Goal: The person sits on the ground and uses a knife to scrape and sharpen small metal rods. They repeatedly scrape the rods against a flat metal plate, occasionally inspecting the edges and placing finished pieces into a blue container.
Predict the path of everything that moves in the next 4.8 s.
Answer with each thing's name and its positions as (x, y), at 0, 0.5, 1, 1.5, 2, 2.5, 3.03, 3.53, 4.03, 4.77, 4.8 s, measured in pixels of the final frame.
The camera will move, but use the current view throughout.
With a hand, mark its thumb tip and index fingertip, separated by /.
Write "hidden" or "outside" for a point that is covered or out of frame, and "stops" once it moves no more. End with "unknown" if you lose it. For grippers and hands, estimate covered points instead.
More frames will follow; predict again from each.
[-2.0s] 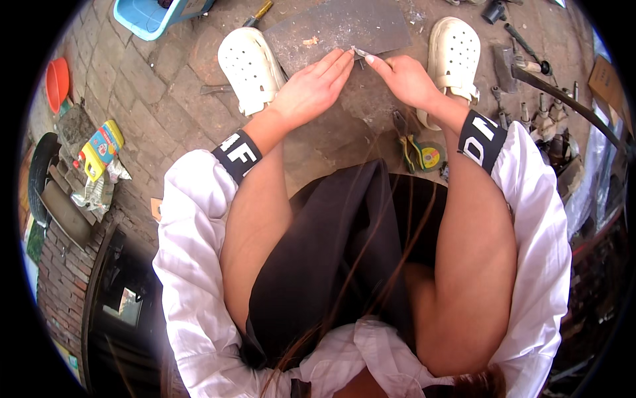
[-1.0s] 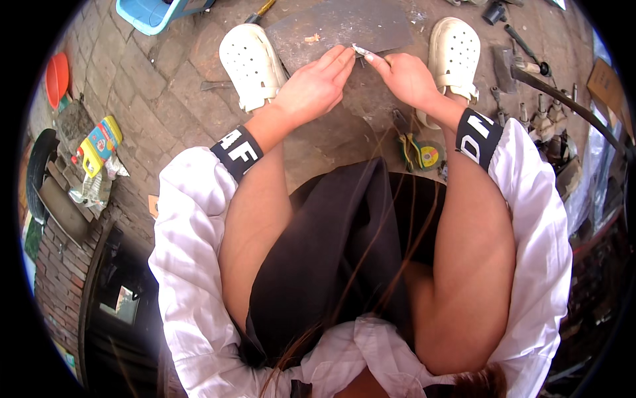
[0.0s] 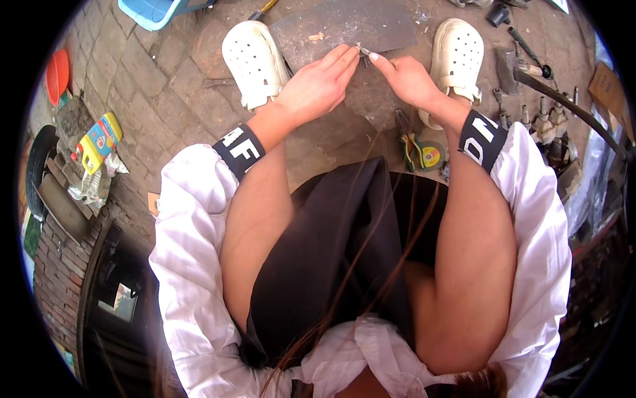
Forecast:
small metal knife: (370, 54) (368, 53) (372, 43) (388, 32) (395, 27) (415, 25) (560, 319) outside outside outside outside
tiny metal rod piece: (359, 47) (358, 47) (358, 46) (359, 49) (374, 49) (387, 48) (412, 323) outside outside (296, 397) (298, 397)
left hand: (340, 84)/(357, 56) (340, 84)/(356, 56) (339, 84)/(357, 56) (335, 81)/(356, 59) (345, 82)/(373, 61) (386, 62)/(388, 53) (393, 337)/(406, 310) outside outside (290, 396)/outside (290, 396)/outside
right hand: (370, 57)/(391, 83) (369, 57)/(391, 79) (371, 47)/(391, 71) (379, 51)/(388, 50) (382, 46)/(381, 52) (392, 40)/(389, 47) (423, 345)/(431, 298) outside outside/(290, 397) (298, 397)/(298, 395) (299, 396)/(299, 394)

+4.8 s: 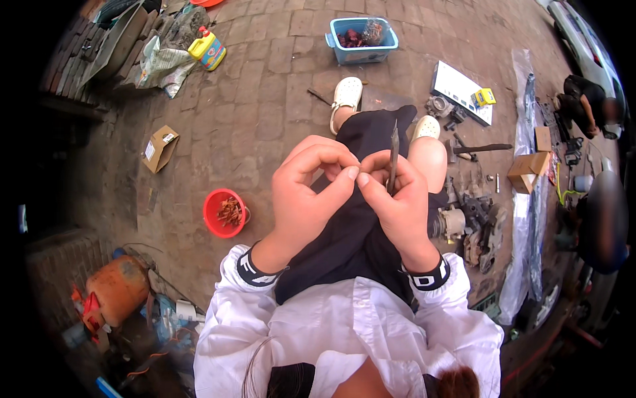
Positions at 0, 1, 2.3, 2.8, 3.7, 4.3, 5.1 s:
small metal knife: (394, 159) (402, 157) (347, 161) (319, 151) (312, 147) (356, 123) (411, 101)
tiny metal rod piece: (359, 172) (371, 178) (320, 139) (293, 131) (283, 129) (299, 129) (339, 103)
left hand: (347, 172)/(348, 166) (365, 178)/(365, 176) (309, 142)/(307, 139) (288, 137)/(284, 131) (278, 134)/(274, 131) (289, 132)/(288, 128) (333, 102)/(333, 102)
right hand: (358, 176)/(360, 172) (374, 182)/(375, 183) (339, 169)/(362, 183) (311, 158)/(337, 170) (301, 156)/(332, 165) (317, 136)/(325, 131) (385, 102)/(382, 102)

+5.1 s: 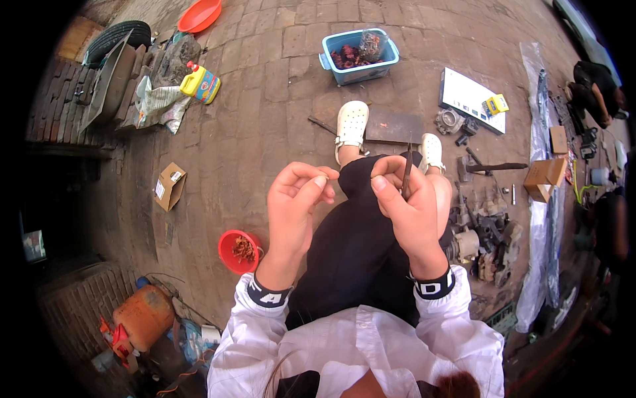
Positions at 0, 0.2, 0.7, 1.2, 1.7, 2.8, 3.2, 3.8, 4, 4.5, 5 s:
small metal knife: (407, 171) (463, 138) (468, 125) (472, 115) (428, 145) (343, 228) (346, 222) (377, 218) (374, 219) (365, 228) (346, 226)
tiny metal rod piece: (327, 176) (342, 124) (369, 32) hidden hidden hidden hidden hidden hidden hidden hidden
tiny metal rod piece: hidden hidden hidden hidden (390, 165) (317, 248) (319, 238) (338, 241) (335, 242) (317, 244) (314, 243)
left hand: (320, 176)/(320, 176) (335, 121)/(335, 121) (362, 29)/(358, 29) (383, 58)/(386, 57) (371, 178)/(374, 164) (310, 250)/(307, 246) (314, 239)/(311, 237) (328, 245)/(330, 236) (327, 245)/(325, 238) (315, 249)/(310, 250) (312, 246)/(310, 246)
right hand: (376, 178)/(375, 174) (443, 143)/(437, 140) unknown

